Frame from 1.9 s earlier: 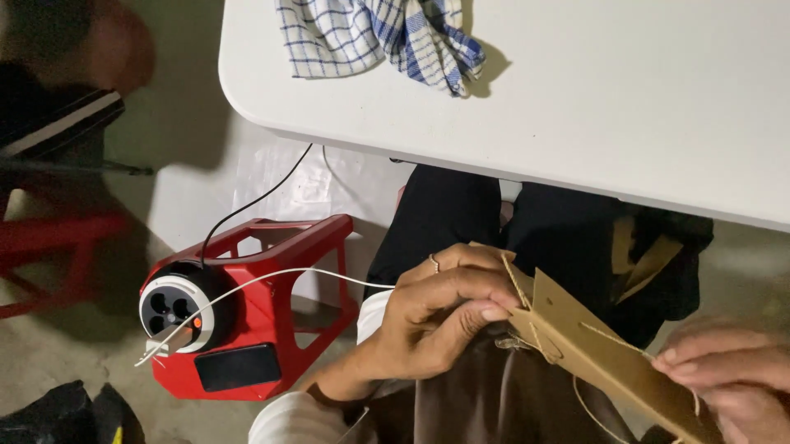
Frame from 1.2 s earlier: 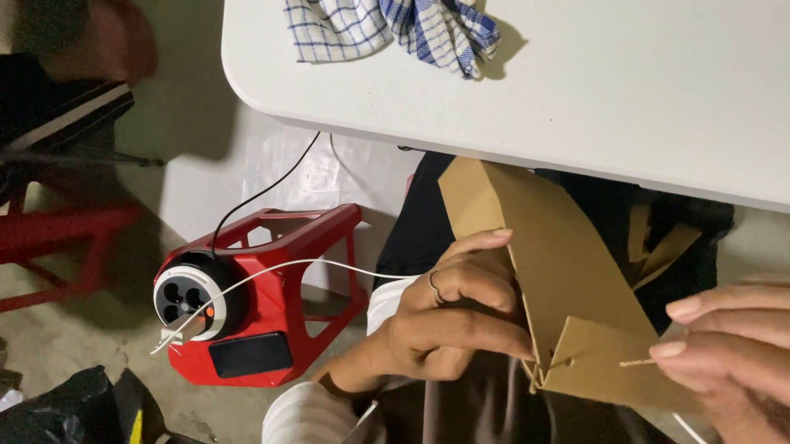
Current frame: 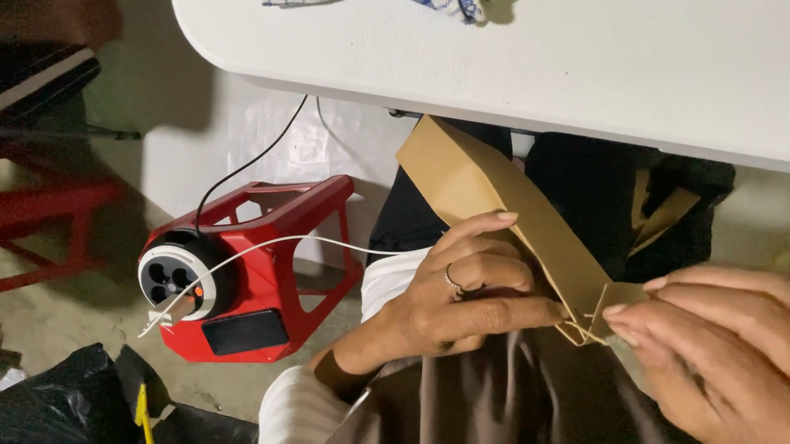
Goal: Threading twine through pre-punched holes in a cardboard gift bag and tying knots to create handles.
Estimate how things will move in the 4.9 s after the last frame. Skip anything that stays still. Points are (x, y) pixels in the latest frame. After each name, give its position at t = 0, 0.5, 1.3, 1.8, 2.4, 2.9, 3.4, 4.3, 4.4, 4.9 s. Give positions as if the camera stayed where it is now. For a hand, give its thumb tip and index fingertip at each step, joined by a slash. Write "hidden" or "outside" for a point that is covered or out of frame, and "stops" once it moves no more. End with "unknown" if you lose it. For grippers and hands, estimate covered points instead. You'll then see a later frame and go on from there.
brown cardboard gift bag with window: (512, 222) (493, 216) (493, 217) (501, 216) (504, 219) (494, 233) (499, 230) (495, 220) (491, 216) (492, 223)
length of jute twine: (595, 321) (595, 303) (599, 337) (602, 336) (604, 334) (598, 322) (605, 327) (597, 329) (588, 327) (552, 339)
left hand: (511, 304)/(558, 306) (523, 299)/(565, 297) (545, 306)/(563, 328) (542, 320)/(570, 328) (544, 318)/(572, 320) (552, 320)/(576, 304) (536, 308)/(573, 289) (548, 314)/(566, 306) (556, 309)/(551, 313) (542, 325)/(541, 330)
right hand: (633, 330)/(613, 305) (620, 298)/(611, 281) (631, 341)/(623, 330) (626, 348)/(619, 334) (635, 340)/(617, 322) (633, 333)/(616, 314) (627, 343)/(623, 327) (592, 321)/(596, 331) (581, 318)/(588, 326) (547, 331)/(551, 326)

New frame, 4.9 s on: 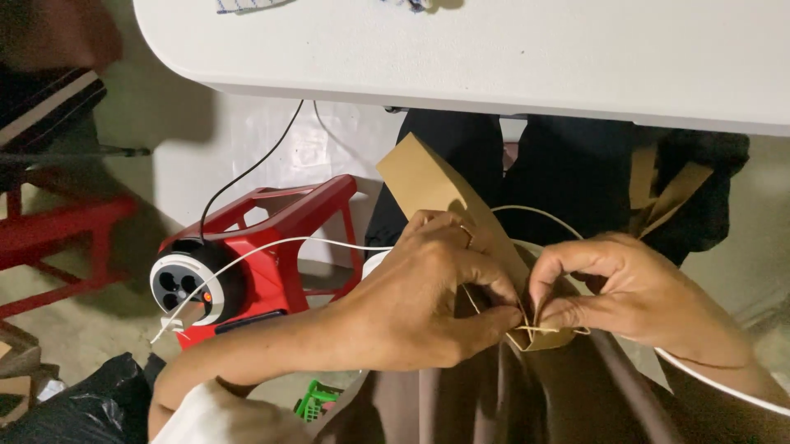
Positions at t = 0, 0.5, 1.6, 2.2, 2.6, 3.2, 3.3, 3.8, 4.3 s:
brown cardboard gift bag with window: (469, 216) (471, 192) outside outside (772, 21) (776, 30) (760, 39) (731, 44) (736, 53)
length of jute twine: (533, 329) (524, 277) hidden outside outside outside outside (771, 6) (782, 6)
left hand: (516, 317)/(517, 322) (504, 259)/(506, 265) unknown
right hand: (533, 321)/(537, 317) (537, 307)/(552, 272) outside outside outside outside outside outside outside

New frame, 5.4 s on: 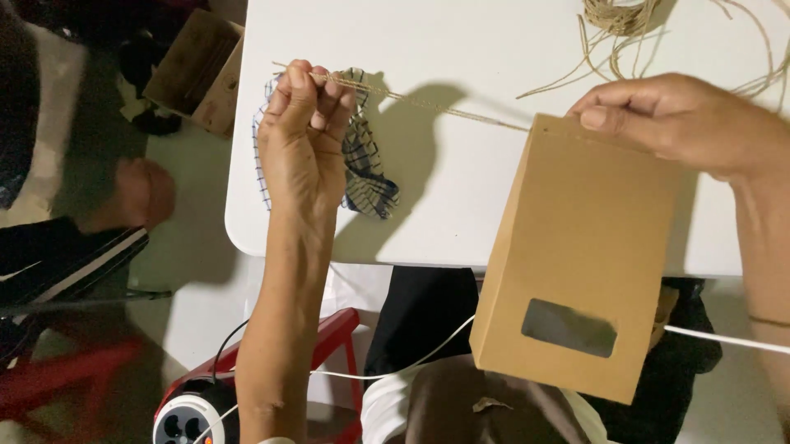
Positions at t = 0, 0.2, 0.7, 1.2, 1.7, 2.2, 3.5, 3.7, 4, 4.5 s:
brown cardboard gift bag with window: (578, 253) (572, 288) (544, 251) (597, 9) (535, 117) (522, 154) stops
length of jute twine: (432, 107) (425, 129) (398, 103) (151, 25) (431, 245) (437, 264) (437, 261) (438, 256) (434, 286) (464, 266)
left hand: (297, 70)/(306, 71) (295, 71)/(300, 68) (227, 63)/(230, 51) (102, 94)/(87, 62) (285, 332)/(306, 348) (490, 358)/(504, 355) (504, 350)/(519, 347) (509, 353)/(508, 333) (502, 360)/(517, 341) (496, 332)/(497, 333)
right hand: (586, 130)/(566, 129) (580, 194)/(560, 159) (603, 151)/(590, 143) (705, 101)/(696, 96) (579, 206)/(583, 196) (510, 379)/(515, 333) (524, 362)/(523, 354) (540, 347)/(538, 342) (541, 345)/(539, 339) (512, 333)/(512, 330)

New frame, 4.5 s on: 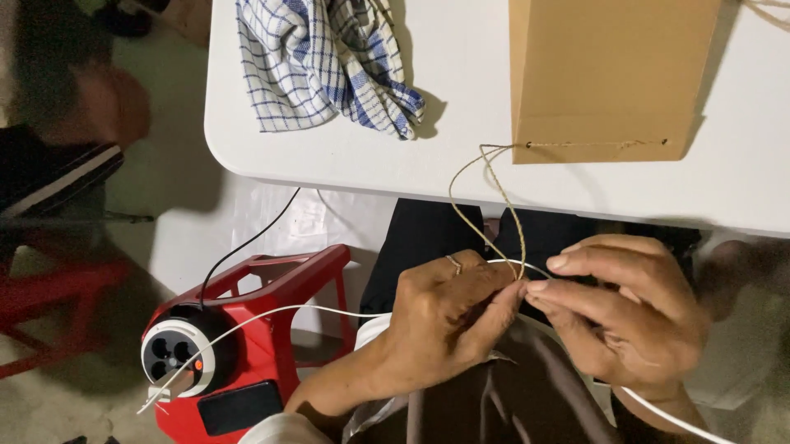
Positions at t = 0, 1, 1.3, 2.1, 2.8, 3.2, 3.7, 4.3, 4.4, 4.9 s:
length of jute twine: (488, 210) (542, 201) (540, 202) (529, 200) (485, 202) (490, 201) (491, 202) (495, 198) (494, 192) (511, 211)
left hand: (520, 286)/(519, 288) (521, 287)/(524, 272) (519, 288)/(523, 273) (501, 253)/(498, 250) (509, 257)/(511, 252) (526, 249)/(513, 242) (530, 243)/(516, 239) (530, 246)/(521, 238) (529, 248)/(521, 238) (505, 274)/(517, 268)
right hand: (536, 289)/(537, 285) (537, 275)/(543, 267) (537, 277)/(536, 269) (529, 258)/(521, 247) (537, 260)/(529, 255) (538, 254)/(535, 248) (542, 249)/(538, 243) (543, 251)/(545, 248) (542, 253)/(543, 250) (545, 266)/(544, 254)

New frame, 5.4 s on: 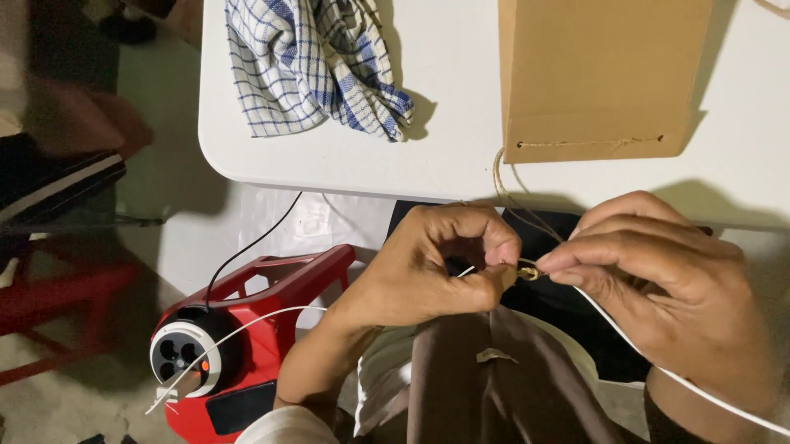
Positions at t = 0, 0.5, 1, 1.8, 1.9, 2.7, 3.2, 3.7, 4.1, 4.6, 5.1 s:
brown cardboard gift bag with window: (600, 67) (600, 67) (644, 35) (689, 7) (732, 55) (660, 219) (539, 295) (531, 268) (523, 282) stops
length of jute twine: (521, 212) (515, 201) (689, 182) hidden hidden outside (639, 132) (641, 185) (563, 199) (562, 201) (576, 184)
left hand: (502, 280)/(502, 281) (550, 268)/(547, 259) (587, 154)/(645, 110) (594, 147)/(627, 133) (558, 167)/(593, 148) (535, 39)/(547, 2) (462, 165)/(475, 146) (462, 173)/(472, 158) (473, 193)/(484, 180) (471, 204)/(480, 197) (467, 205)/(473, 207)
right hand: (548, 273)/(545, 260) (557, 254)/(560, 245) outside/(781, 159) unknown

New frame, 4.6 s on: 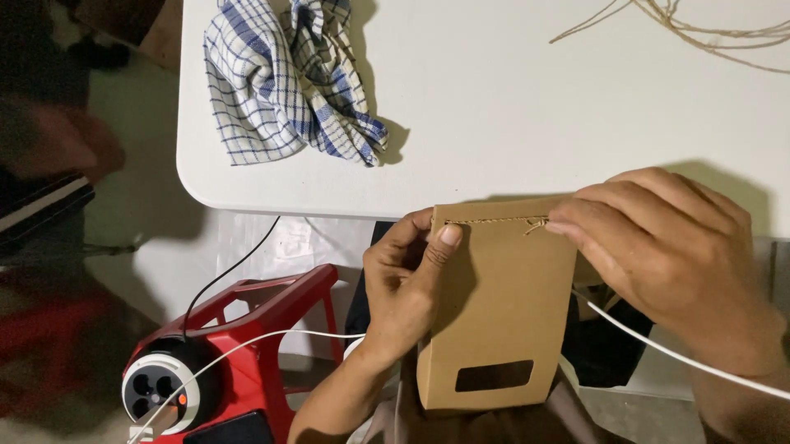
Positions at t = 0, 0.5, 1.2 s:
length of jute twine: (536, 223) (547, 208) (575, 246)
left hand: (452, 230)/(459, 222) (448, 231)/(454, 233) (443, 250)/(448, 237)
right hand: (553, 216)/(569, 212) (553, 217)/(563, 213) (591, 277)/(592, 206)

